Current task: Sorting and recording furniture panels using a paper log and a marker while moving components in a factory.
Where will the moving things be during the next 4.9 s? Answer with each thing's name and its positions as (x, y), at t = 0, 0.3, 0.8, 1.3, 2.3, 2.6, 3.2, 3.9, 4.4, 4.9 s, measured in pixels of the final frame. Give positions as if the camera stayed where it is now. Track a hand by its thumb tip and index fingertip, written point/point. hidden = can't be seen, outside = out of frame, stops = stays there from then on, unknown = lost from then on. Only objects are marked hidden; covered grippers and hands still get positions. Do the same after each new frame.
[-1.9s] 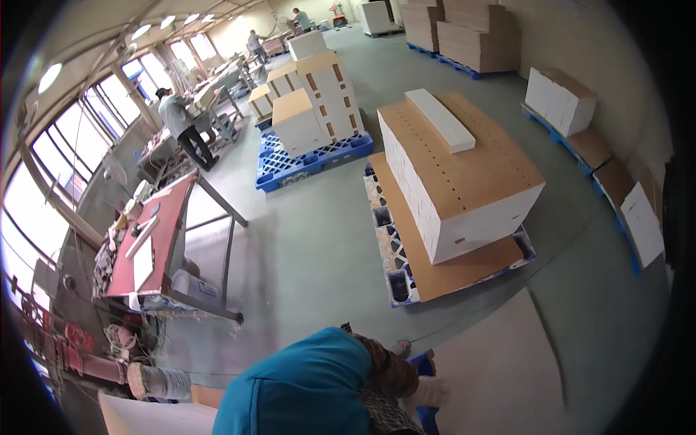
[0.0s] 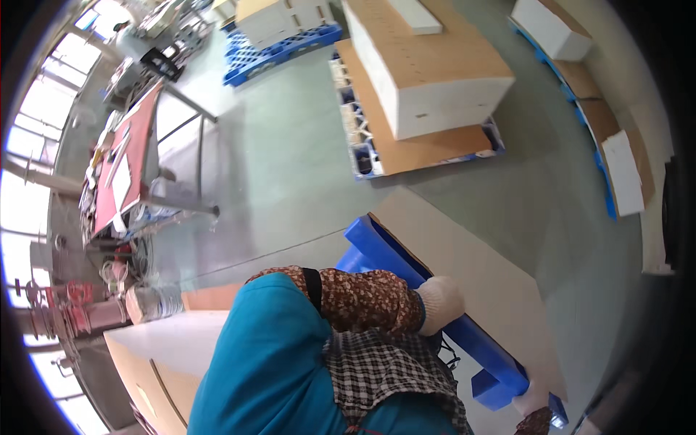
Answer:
blue plastic pallet: (446, 321) (388, 272) (355, 241) (251, 190) (172, 95) (174, 87) (178, 91) (169, 88) (159, 106) (149, 119)
large thin cardboard sheet: (478, 283) (423, 265) (412, 261) (273, 172) hidden hidden hidden hidden hidden (195, 126)
left hand: (427, 319)/(435, 313) (377, 306)/(385, 300) (313, 244)/(322, 236) (227, 165)/(241, 164) (172, 77)/(179, 76) (170, 63)/(176, 54) (175, 84)/(173, 93) (170, 72)/(175, 81) (161, 91)/(170, 98) (154, 115)/(157, 112)
right hand: (518, 395)/(524, 372) (508, 383)/(509, 362) (495, 343)/(484, 319) (327, 277)/(333, 240) (172, 110)/(187, 97) (177, 88)/(186, 79) (195, 95)/(210, 94) (183, 107)/(199, 98) (170, 123)/(188, 113) (198, 184)/(205, 168)

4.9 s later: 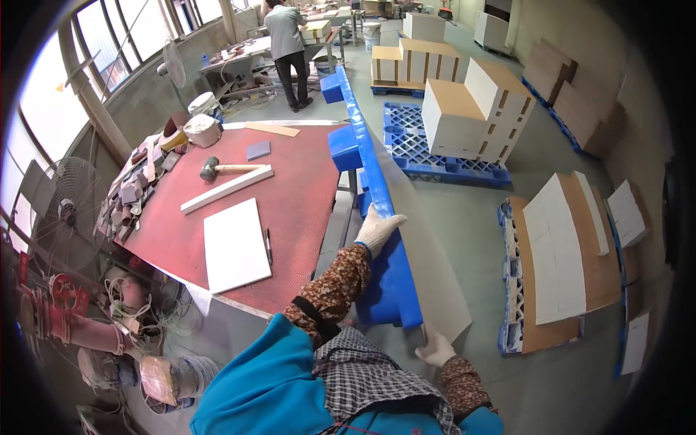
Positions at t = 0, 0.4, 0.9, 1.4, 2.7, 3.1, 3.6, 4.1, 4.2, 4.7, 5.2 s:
blue plastic pallet: (375, 207) (361, 198) (353, 189) (371, 200) (368, 200) (362, 193) stops
large thin cardboard sheet: (430, 261) (416, 222) (392, 226) (415, 206) (394, 200) (383, 223) (390, 227) stops
left hand: (404, 217)/(390, 202) (389, 226)/(375, 212) (386, 219)/(354, 194) (415, 230)/(413, 227) (426, 220)/(419, 214) (332, 251)/(324, 233) (222, 297)/(221, 300) (203, 280)/(193, 284) (205, 279)/(194, 284) (202, 286)/(206, 294) (200, 288)/(204, 293)
right hand: (418, 348)/(424, 326) (438, 334)/(438, 313) (408, 299)/(402, 281) (426, 320)/(428, 300) (439, 318)/(441, 297) (410, 321)/(412, 305) (443, 326)/(453, 311) (366, 306)/(382, 291) (321, 289)/(329, 279) (292, 274)/(305, 265) (294, 266)/(309, 259)

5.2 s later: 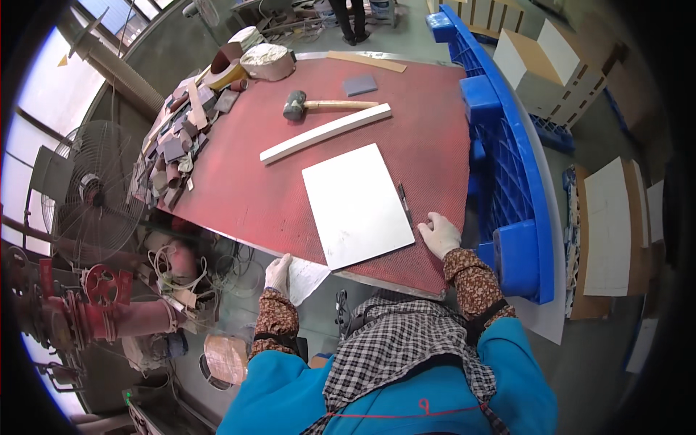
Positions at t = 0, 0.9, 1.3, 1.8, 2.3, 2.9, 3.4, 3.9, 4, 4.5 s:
left hand: (289, 255)/(292, 260) (294, 262)/(290, 263) (290, 251)/(277, 251) (284, 270)/(274, 272) (336, 237)/(325, 221) (390, 210)/(382, 193) (389, 227)/(386, 209) stops
right hand: (422, 227)/(431, 217) (415, 219)/(422, 205) (420, 222)/(426, 212) (415, 218)/(424, 206) (417, 225)/(422, 222) (465, 317)/(464, 318) (487, 333)/(489, 324) unknown

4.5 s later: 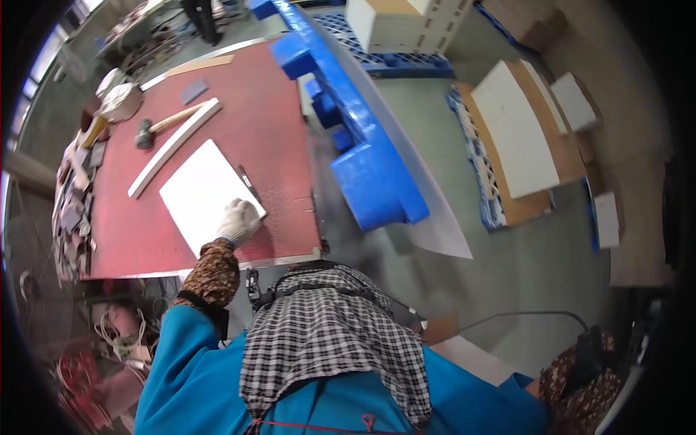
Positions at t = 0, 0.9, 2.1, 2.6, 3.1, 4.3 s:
rubber mallet with wooden handle: (162, 125) (162, 125) (162, 125) (162, 125) (159, 125) (139, 191)
long white wooden strip: (172, 146) (172, 146) (172, 146) (172, 146) (176, 143) (146, 188)
left hand: (257, 222)/(247, 206) (259, 221)/(251, 203) (269, 224)/(258, 204) (225, 185)/(213, 171) (191, 144)/(183, 115) (167, 205)/(156, 183)
right hand: outside outside (475, 239)/(471, 226) (495, 242)/(491, 230) (478, 251)/(500, 245) (262, 262)/(270, 248)

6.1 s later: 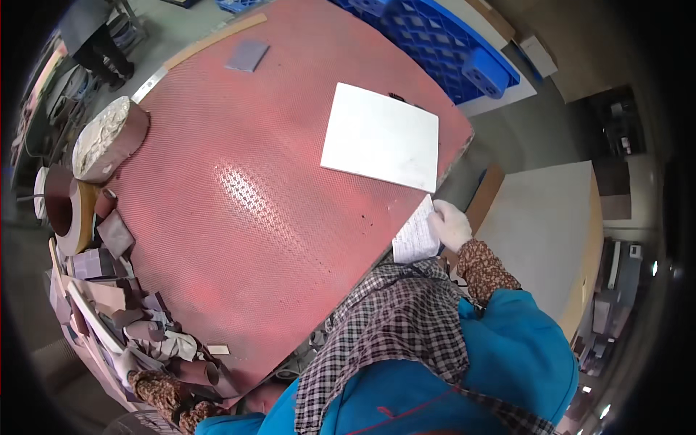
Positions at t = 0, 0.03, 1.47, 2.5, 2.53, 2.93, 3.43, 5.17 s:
long white wooden strip: (96, 319) (99, 307) (118, 338) stops
paper log slip: (415, 234) (415, 234) (449, 246) (432, 240) (431, 240) (432, 237) (432, 233) (432, 228)
left hand: (128, 345)/(112, 345) (132, 340)/(115, 341) (427, 249)/(422, 245) (402, 250)/(398, 249) (402, 249)/(398, 249) (403, 245)/(398, 241) (404, 244)/(398, 238) (408, 239)/(402, 237)
right hand: (432, 220)/(435, 208) (437, 218)/(443, 208) (461, 238)/(439, 227) (439, 206)/(437, 203) (439, 206)/(437, 202) (439, 203)/(437, 200) (440, 201)/(437, 197) (441, 199)/(439, 195)

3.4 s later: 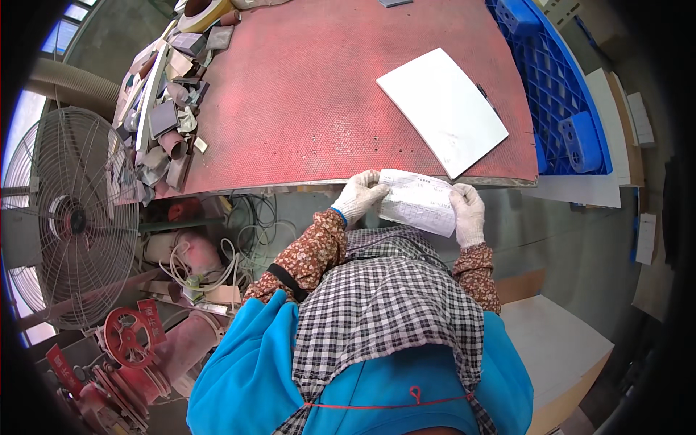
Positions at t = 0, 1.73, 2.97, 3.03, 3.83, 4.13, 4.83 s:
paper log slip: (419, 202) (422, 198) (423, 198) (423, 196) (426, 199) (424, 200) (443, 208)
left hand: (388, 189)/(389, 183) (393, 187)/(392, 184) (394, 201)/(397, 180) (394, 201)/(397, 178) (396, 198)/(401, 172) (395, 195)/(398, 171) (413, 195)/(418, 178)
right hand: (452, 193)/(452, 189) (456, 194)/(456, 190) (457, 192)/(458, 188) (456, 192)/(458, 187) (460, 193)/(461, 187) (460, 203)/(459, 194) (462, 219)/(457, 209)

